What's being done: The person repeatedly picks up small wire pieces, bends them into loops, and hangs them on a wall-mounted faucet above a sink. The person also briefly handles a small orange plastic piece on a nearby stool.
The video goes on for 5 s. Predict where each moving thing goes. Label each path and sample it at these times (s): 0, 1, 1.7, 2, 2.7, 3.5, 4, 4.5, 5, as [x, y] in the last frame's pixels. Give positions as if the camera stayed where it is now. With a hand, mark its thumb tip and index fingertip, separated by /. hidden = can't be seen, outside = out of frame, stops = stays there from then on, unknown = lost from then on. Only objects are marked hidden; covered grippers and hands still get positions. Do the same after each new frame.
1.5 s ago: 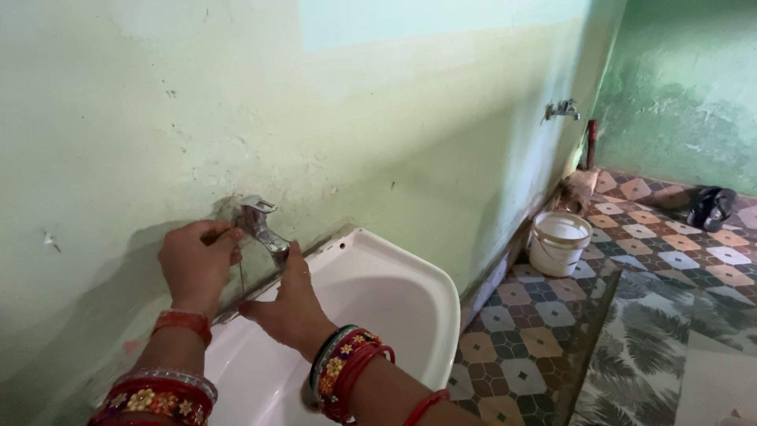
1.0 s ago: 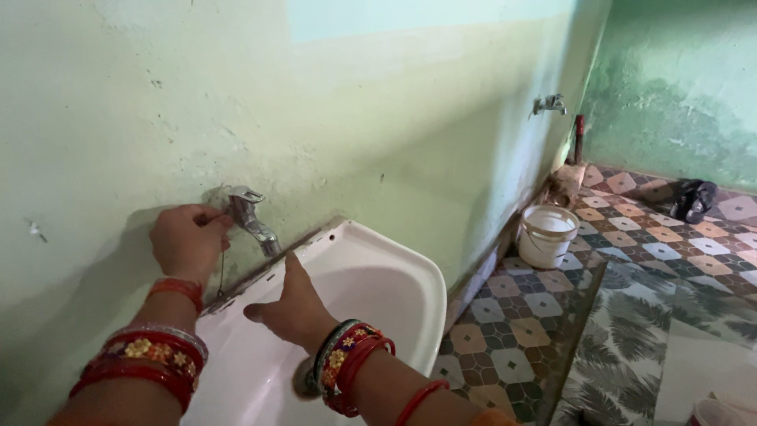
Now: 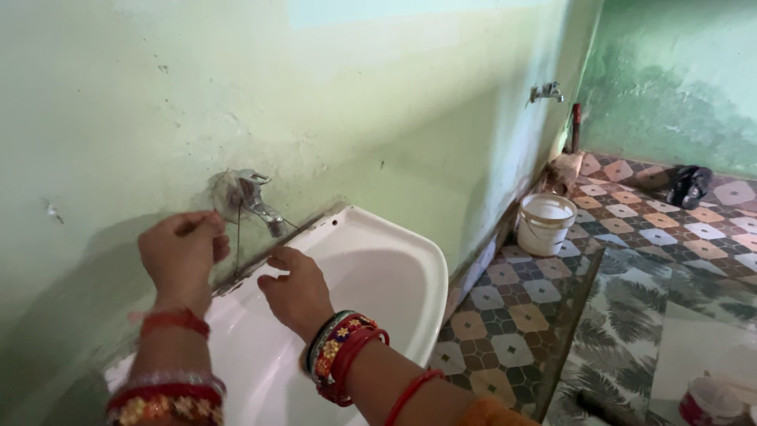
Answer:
left hand: [216, 214]/[218, 216] [268, 250]/[257, 213] [265, 256]/[249, 218] [262, 259]/[247, 226] [272, 267]/[258, 232] [277, 267]/[268, 228] [276, 276]/[264, 237] [278, 276]/[267, 237] [273, 294]/[269, 251]
right hand: [263, 280]/[275, 252] [270, 245]/[263, 221] [267, 251]/[260, 234] [265, 256]/[259, 236] [275, 263]/[269, 246] [289, 259]/[281, 240] [287, 267]/[276, 244] [292, 274]/[281, 249] [291, 296]/[284, 262]

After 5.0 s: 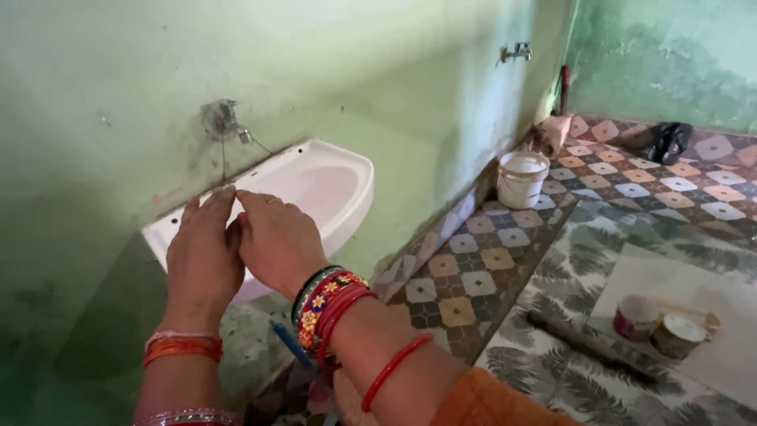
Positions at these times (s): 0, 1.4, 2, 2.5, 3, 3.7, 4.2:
left hand: [236, 222]/[232, 189] [229, 231]/[225, 204] [230, 230]/[226, 203] [241, 228]/[239, 200] [250, 217]/[246, 189] [259, 219]/[254, 191] [263, 199]/[253, 173]
right hand: [244, 218]/[241, 195] [234, 230]/[232, 212] [234, 228]/[236, 215] [245, 224]/[246, 209] [254, 211]/[253, 199] [266, 207]/[264, 199] [265, 186]/[264, 184]

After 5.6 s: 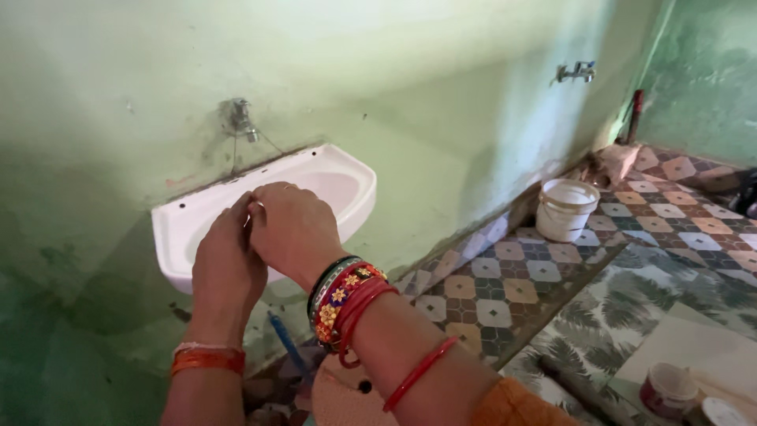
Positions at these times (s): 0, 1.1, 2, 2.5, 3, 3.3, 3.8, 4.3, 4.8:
left hand: [256, 208]/[252, 194] [246, 232]/[243, 200] [256, 232]/[246, 202] [261, 234]/[251, 206] [269, 238]/[263, 212] [274, 239]/[268, 211] [281, 245]/[271, 222] [287, 267]/[281, 248] [292, 311]/[290, 294]
right hand: [255, 206]/[257, 201] [247, 223]/[250, 214] [258, 229]/[256, 208] [262, 231]/[260, 213] [272, 237]/[269, 219] [275, 237]/[273, 220] [282, 249]/[282, 225] [285, 273]/[282, 250] [298, 321]/[295, 303]

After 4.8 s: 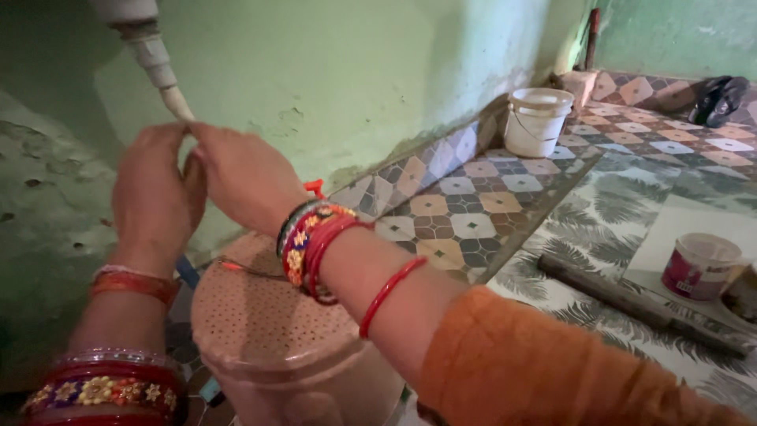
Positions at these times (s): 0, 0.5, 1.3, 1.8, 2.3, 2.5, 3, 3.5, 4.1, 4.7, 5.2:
thin metal wire piece: hidden hidden hidden hidden [244, 258] [239, 245] [235, 229] [214, 196] [187, 53] outside outside
left hand: [196, 152]/[189, 124] [233, 248]/[231, 238] [236, 275]/[241, 268] [241, 295]/[245, 279] [233, 269]/[241, 260] [229, 254]/[232, 248] [217, 242]/[222, 235] [196, 203]/[200, 196] [179, 53]/[179, 51] outside outside
right hand: [203, 153]/[196, 130] [239, 270]/[231, 236] [254, 307]/[257, 268] [264, 301]/[263, 285] [263, 293]/[255, 262] [262, 288]/[249, 246] [264, 272]/[253, 218] [219, 213]/[228, 199] [200, 49]/[209, 75] outside outside

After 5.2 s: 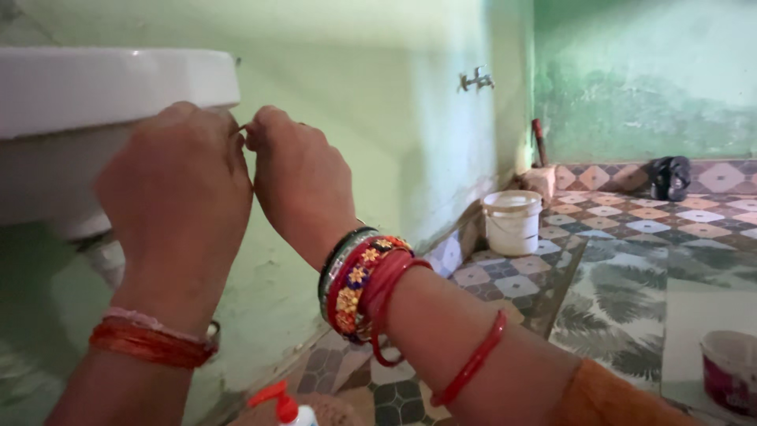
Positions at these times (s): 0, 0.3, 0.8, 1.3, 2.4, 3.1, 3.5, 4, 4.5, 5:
thin metal wire piece: [242, 128] [242, 90] [143, 19] [125, 75] [83, 40] outside outside outside outside outside
left hand: [231, 130]/[224, 145] [230, 93]/[218, 99] [125, 15]/[112, 30] [106, 87]/[97, 93] [76, 58]/[49, 71] outside outside unknown
right hand: [258, 139]/[261, 140] [256, 102]/[261, 107] [154, 14]/[171, 37] [144, 90]/[153, 92] [122, 66]/[118, 57] outside outside outside outside outside

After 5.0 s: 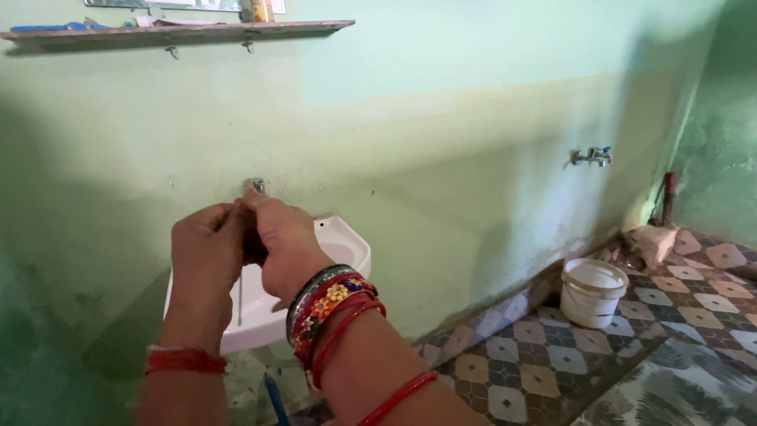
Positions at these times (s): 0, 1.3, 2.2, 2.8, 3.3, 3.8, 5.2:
thin metal wire piece: [240, 278] [239, 240] [214, 228] [219, 231] [245, 246] [253, 294] [267, 303]
left hand: [244, 202]/[263, 218] [220, 260]/[233, 269] [205, 222]/[211, 220] [211, 231]/[216, 236] [244, 237]/[245, 235] [249, 243]/[254, 238] [244, 260]/[247, 258]
right hand: [249, 188]/[238, 204] [258, 199]/[245, 204] [220, 205]/[221, 225] [223, 209]/[223, 230] [251, 226]/[240, 237] [258, 234]/[245, 243] [264, 252]/[249, 267]

